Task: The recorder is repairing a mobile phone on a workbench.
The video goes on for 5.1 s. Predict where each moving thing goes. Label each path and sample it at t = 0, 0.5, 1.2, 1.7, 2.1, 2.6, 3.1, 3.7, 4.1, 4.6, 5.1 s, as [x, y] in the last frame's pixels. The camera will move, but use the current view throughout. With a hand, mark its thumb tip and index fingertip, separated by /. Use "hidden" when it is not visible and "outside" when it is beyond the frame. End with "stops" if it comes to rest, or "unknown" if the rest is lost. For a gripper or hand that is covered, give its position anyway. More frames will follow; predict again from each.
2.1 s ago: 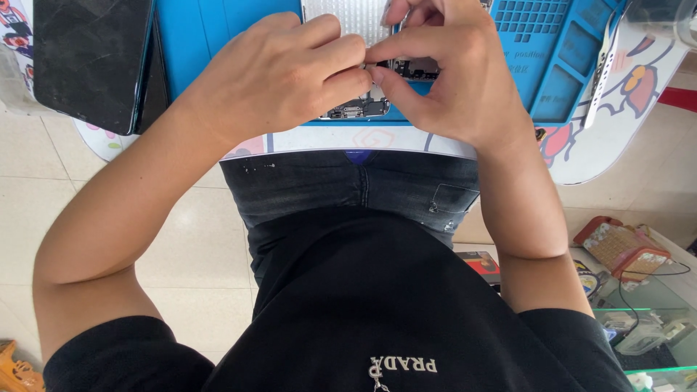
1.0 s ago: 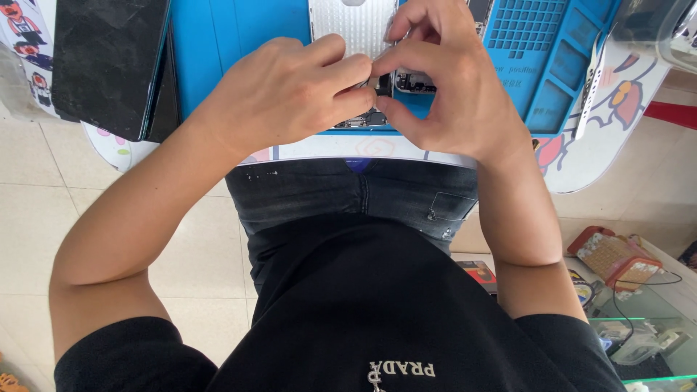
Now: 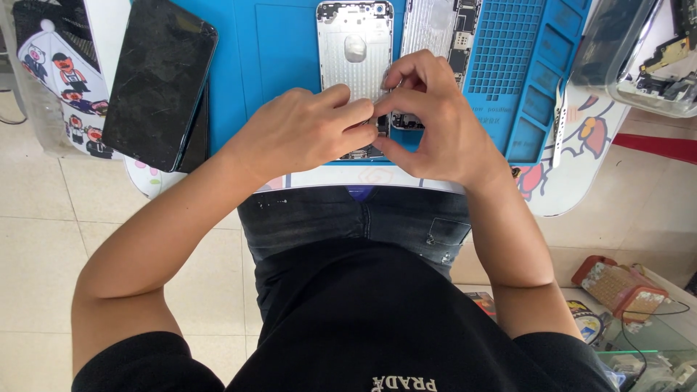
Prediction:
left hand: [355, 133]/[359, 131] [350, 128]/[356, 129] [359, 134]/[353, 128] [366, 134]/[371, 121] [369, 122]/[378, 110] [348, 113]/[374, 102] [348, 154]/[364, 135] [341, 156]/[366, 138] stops
right hand: [379, 141]/[377, 116] [371, 140]/[379, 113] [374, 144]/[375, 118] [380, 133]/[373, 110] [379, 124]/[381, 102] [377, 110]/[382, 95] [383, 112]/[371, 107] [379, 105]/[372, 104] [377, 105]/[370, 105] [372, 106]/[367, 107] [375, 105]/[366, 102]

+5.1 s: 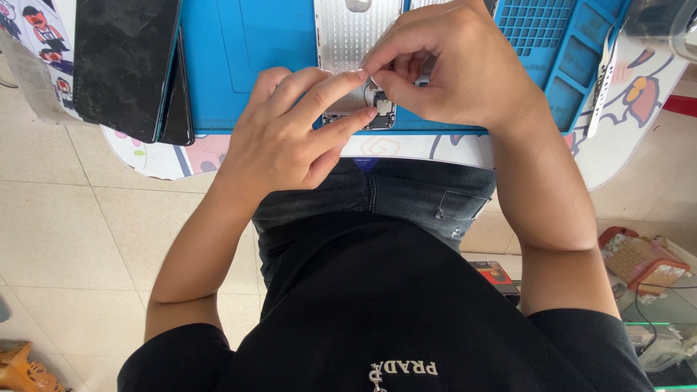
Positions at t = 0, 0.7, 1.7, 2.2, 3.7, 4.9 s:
left hand: [341, 132]/[368, 113] [345, 133]/[368, 114] [349, 133]/[364, 117] [347, 132]/[364, 110] [345, 129]/[363, 118] [360, 127]/[369, 108]

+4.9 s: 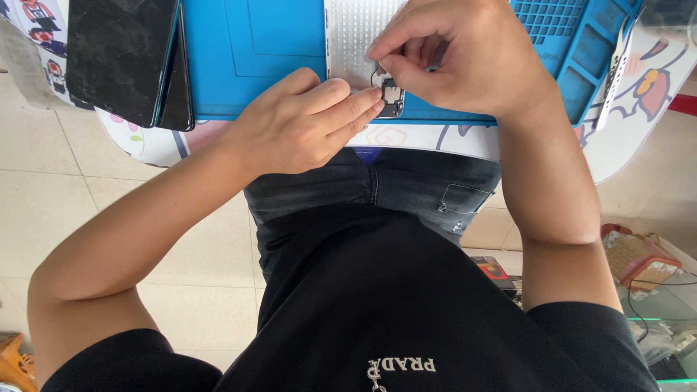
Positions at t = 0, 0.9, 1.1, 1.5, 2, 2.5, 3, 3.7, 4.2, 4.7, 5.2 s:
left hand: [366, 116]/[376, 97] [359, 117]/[377, 100] [359, 120]/[378, 102] [363, 121]/[379, 107] [356, 120]/[374, 104] [358, 123]/[377, 105] [359, 127]/[380, 102] [363, 133]/[390, 97] [361, 134]/[391, 95] [361, 130]/[381, 99] [360, 123]/[375, 100]

